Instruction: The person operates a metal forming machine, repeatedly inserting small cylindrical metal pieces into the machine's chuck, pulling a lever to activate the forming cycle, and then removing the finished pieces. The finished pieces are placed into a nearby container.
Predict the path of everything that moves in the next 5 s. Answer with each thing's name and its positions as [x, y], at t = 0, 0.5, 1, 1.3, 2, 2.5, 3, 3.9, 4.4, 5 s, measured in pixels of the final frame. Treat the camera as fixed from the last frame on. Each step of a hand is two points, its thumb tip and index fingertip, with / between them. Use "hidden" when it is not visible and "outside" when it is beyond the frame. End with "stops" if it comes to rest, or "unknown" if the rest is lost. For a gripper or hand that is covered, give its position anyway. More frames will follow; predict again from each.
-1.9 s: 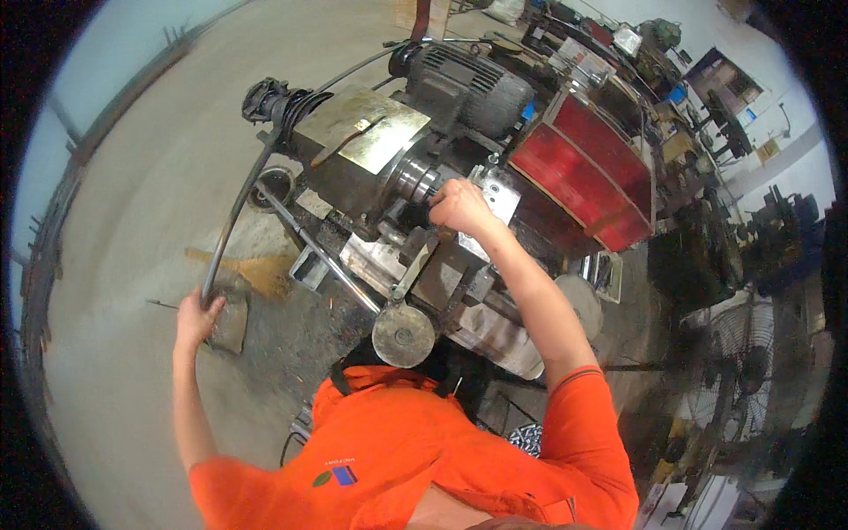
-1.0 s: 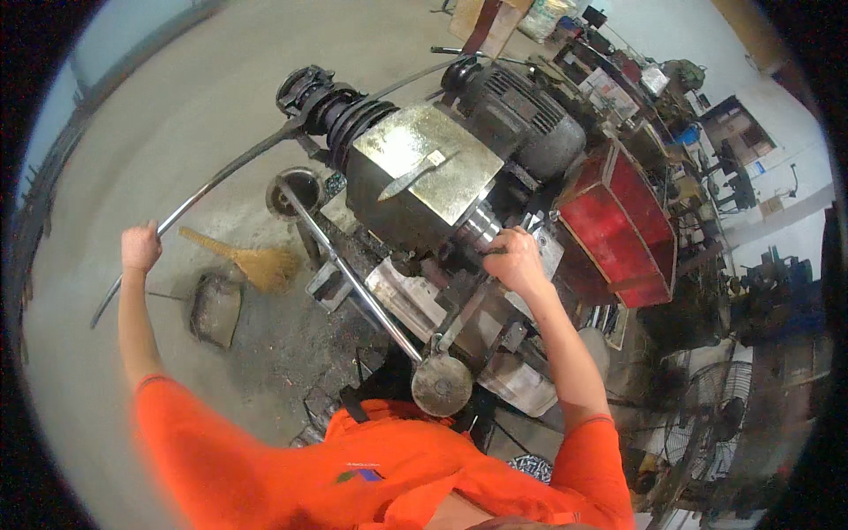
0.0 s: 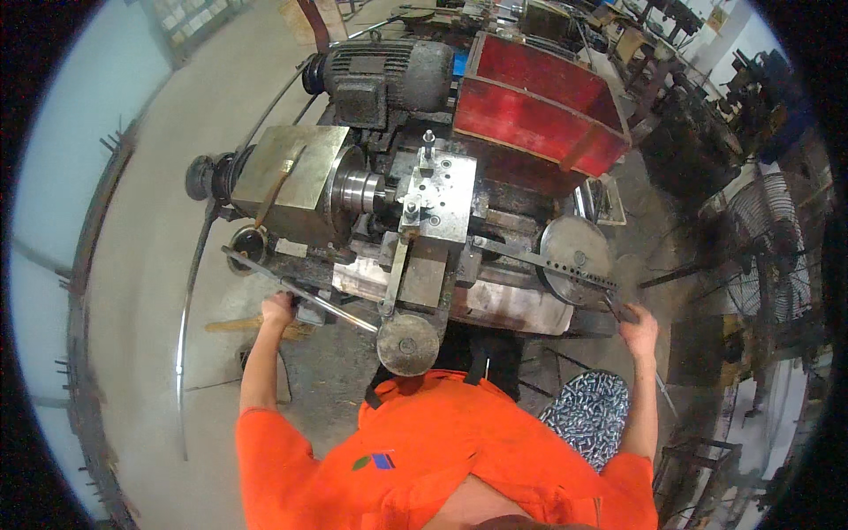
long steel chuck lever: [191, 278] [191, 278] [191, 278] [191, 278] [191, 278] [191, 278] [191, 278] [201, 279] [217, 273] [226, 281]
steel cross-slide lever with round hub: [302, 293] [290, 296] [292, 290] [285, 288] [304, 299] stops
steel feed lever with large disc: [644, 351] [589, 363] [571, 368] [569, 363] [644, 346] [636, 353] [644, 360] stops
small cylindrical metal piece: [388, 195] [388, 195] [388, 195] [388, 195] [388, 195] [388, 195] [388, 195] [378, 195] [458, 136] hidden
left hand: [293, 307]/[286, 299] [264, 257]/[266, 269] [263, 260]/[264, 268] [260, 262]/[260, 271] [254, 277]/[262, 281] [319, 307]/[307, 308] [294, 316]/[286, 308] [202, 335]/[194, 347] [232, 348]/[218, 349] [316, 285]/[314, 269]
right hand: [626, 326]/[631, 307] [588, 408]/[588, 401] [555, 413]/[554, 403] [550, 411]/[548, 402] [626, 356]/[653, 337] [614, 370]/[642, 350] [569, 274]/[570, 245] [383, 211]/[388, 205] [461, 154]/[468, 144] [640, 297]/[642, 277]

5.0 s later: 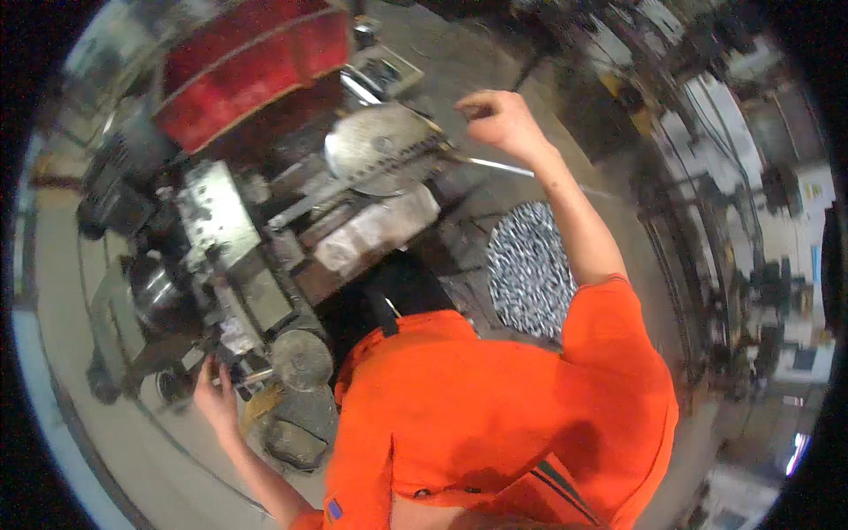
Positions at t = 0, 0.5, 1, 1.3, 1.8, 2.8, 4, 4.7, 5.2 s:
long steel chuck lever: [166, 431] [166, 431] [166, 431] [166, 431] [166, 431] [187, 452] [163, 461] stops
steel cross-slide lever with round hub: [249, 379] [249, 379] [249, 379] [249, 379] [249, 379] [249, 379] [249, 379] [219, 388] [218, 384]
steel feed lever with large disc: [510, 168] [510, 168] [510, 168] [510, 168] [510, 168] [510, 168] [510, 168] [502, 206] [469, 233]
small cylindrical metal piece: hidden hidden [528, 233] [443, 220] [324, 260] [205, 244] stops
left hand: [221, 369]/[209, 359] [227, 345]/[226, 345] [226, 344]/[222, 343] [242, 313]/[237, 304] [308, 282]/[306, 286] [256, 487]/[251, 489] [248, 385]/[245, 387] [183, 392]/[189, 396] [186, 384]/[189, 387]
right hand: [475, 129]/[464, 108] [534, 236]/[538, 230] [532, 232]/[535, 223] [469, 261]/[444, 233] [350, 309]/[311, 294] [207, 270]/[202, 263] [323, 202]/[297, 184] [531, 235]/[537, 233] [502, 284]/[493, 282]

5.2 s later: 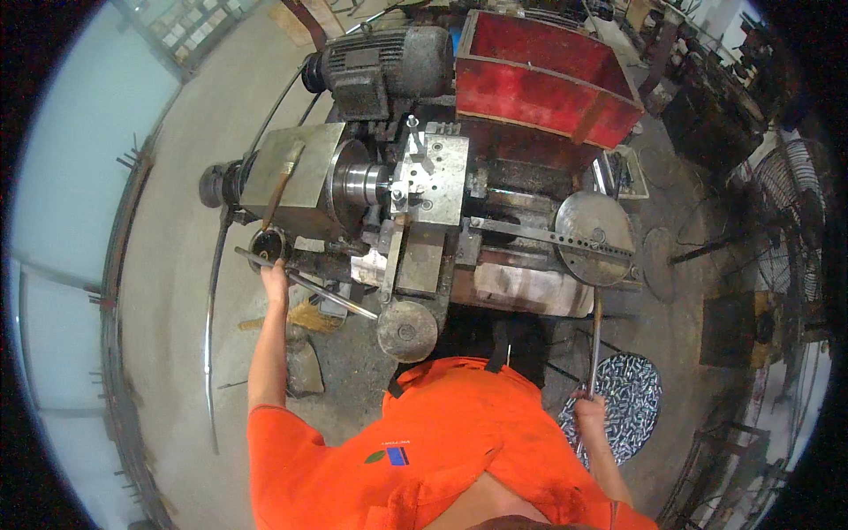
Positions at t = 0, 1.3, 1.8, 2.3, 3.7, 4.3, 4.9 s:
long steel chuck lever: [212, 285] [212, 285] [212, 285] [209, 290] [235, 295] stops
steel cross-slide lever with round hub: [307, 284] [327, 294] stops
steel feed lever with large disc: [595, 347] [676, 320] stops
small cylindrical metal piece: [390, 185] [390, 185] [390, 185] [385, 183] [448, 250] [526, 61] hidden
left hand: [276, 258]/[275, 262] [332, 301]/[318, 302] [329, 307]/[319, 301] [202, 316]/[202, 323] [401, 262]/[398, 261] [360, 266]/[355, 262] [350, 267]/[346, 266]
right hand: [578, 404]/[573, 397] [596, 352]/[608, 332] [594, 303]/[597, 284] [383, 198]/[384, 192] [460, 281]/[453, 263] [556, 93]/[549, 74] [649, 368]/[655, 366]

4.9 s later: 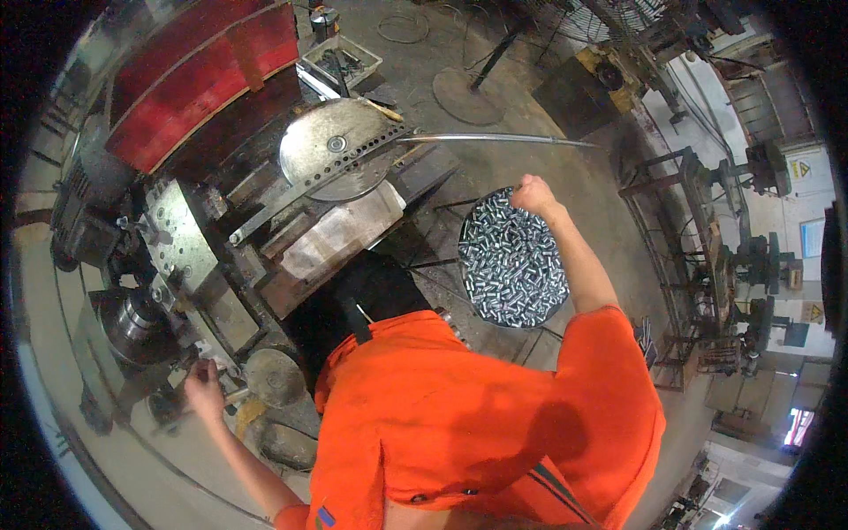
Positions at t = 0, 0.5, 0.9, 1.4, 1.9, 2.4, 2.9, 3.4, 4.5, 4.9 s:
long steel chuck lever: [166, 460] [166, 460] [166, 460] [166, 460] [166, 460] [166, 460] [191, 468] [174, 479] [167, 476] [167, 476]
steel cross-slide lever with round hub: [235, 396] [235, 396] [235, 396] [235, 396] [235, 396] [235, 396] [235, 396] [235, 396] [235, 396] [204, 405]
steel feed lever with large disc: [504, 138] [504, 138] [504, 138] [504, 138] [504, 138] [504, 138] hidden hidden [503, 137] [465, 213]
small cylindrical metal piece: hidden hidden [508, 207] [318, 270] [262, 292] [175, 283] [166, 270] [174, 255] [166, 275] [166, 275]
left hand: [209, 360]/[207, 362] [206, 363]/[200, 363] [203, 363]/[199, 361] [272, 297]/[267, 293] [247, 311]/[258, 317] [153, 410]/[150, 399] [242, 492]/[235, 494] [213, 518]/[214, 520] [189, 414]/[190, 414] [175, 404]/[178, 403]
right hand: [517, 194]/[522, 187] [510, 204]/[514, 194] [509, 202]/[511, 197] [366, 307]/[322, 288] [288, 333]/[259, 329] [179, 304]/[170, 304] [170, 291]/[165, 287] [171, 286]/[169, 283] [511, 152]/[516, 133] [495, 251]/[495, 244]

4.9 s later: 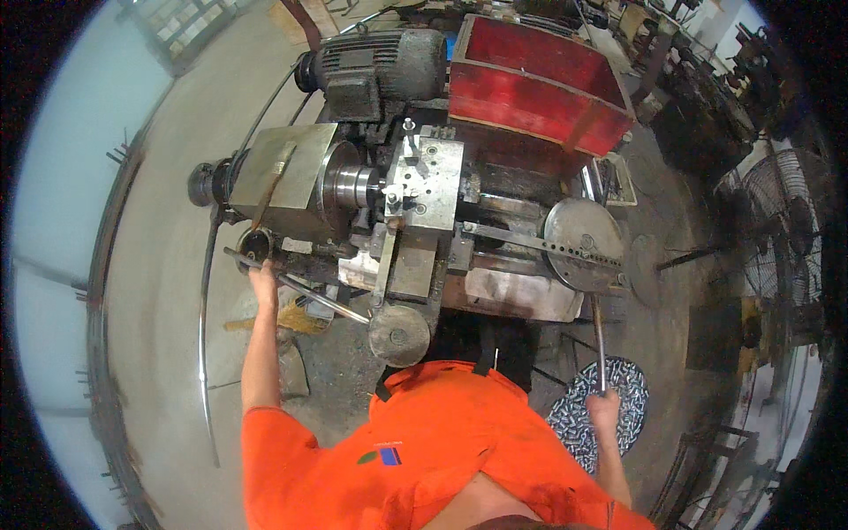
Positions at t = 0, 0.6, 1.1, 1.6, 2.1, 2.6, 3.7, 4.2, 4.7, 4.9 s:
long steel chuck lever: [204, 285] [204, 285] [204, 285] [204, 285] [204, 285] [204, 285] [229, 291] [224, 313] stops
steel feed lever with large disc: [600, 355] [579, 356] [578, 350] [664, 322] stops
small cylindrical metal piece: [382, 187] [382, 187] [382, 187] [382, 187] [382, 187] [382, 187] [383, 184] [390, 252] [417, 288] [425, 290]
left hand: [269, 258]/[270, 260] [268, 257]/[269, 259] [263, 259]/[263, 264] [265, 257]/[273, 262] [330, 301]/[320, 299] [293, 301]/[285, 293] [230, 346]/[236, 359] [363, 258]/[359, 259] [398, 278]/[416, 296] [409, 282]/[423, 297]
right hand: [592, 398]/[595, 394] [557, 404]/[561, 392] [562, 403]/[568, 389] [655, 330]/[679, 309] [606, 343]/[615, 324] [485, 228]/[472, 201] [382, 197]/[388, 189] [402, 282]/[406, 269] [435, 331]/[415, 303] [441, 330]/[422, 303]

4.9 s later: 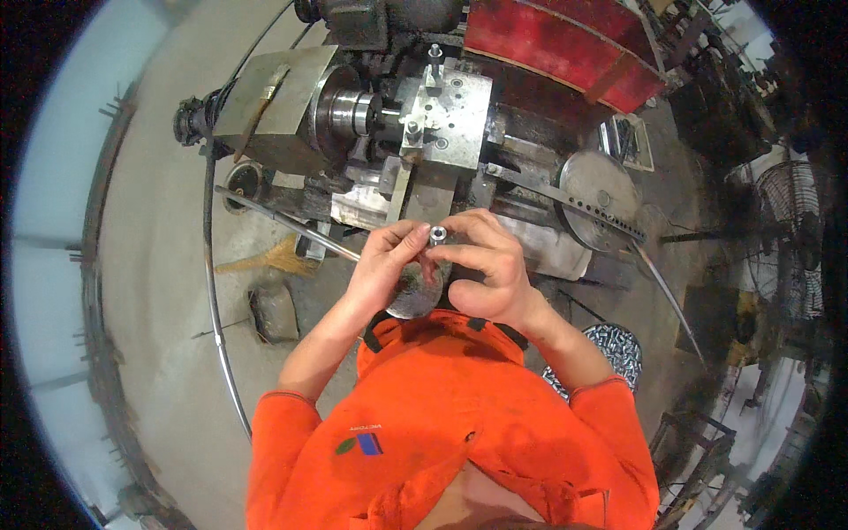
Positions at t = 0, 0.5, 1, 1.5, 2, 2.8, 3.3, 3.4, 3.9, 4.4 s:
small cylindrical metal piece: [437, 235] [450, 233] [453, 229] [560, 14] hidden hidden hidden hidden hidden hidden
small cylindrical metal piece: hidden hidden hidden hidden hidden [605, 347] [527, 256] [500, 232] [412, 160] [394, 118]
left hand: [423, 225]/[436, 243] [432, 226]/[441, 244] [429, 222]/[442, 242] [352, 209]/[355, 201] [336, 210]/[335, 200] [340, 209]/[333, 200] [491, 239]/[481, 227] [498, 238]/[484, 235] [378, 199]/[377, 176] [230, 323]/[219, 314]
right hand: [457, 283]/[439, 251] [466, 275]/[445, 251] [461, 267]/[444, 245] [589, 43]/[584, 16] [666, 314]/[668, 303] [609, 349]/[614, 346] [542, 309]/[537, 273] [509, 291]/[498, 255] [427, 204]/[412, 180] [393, 136]/[393, 127]

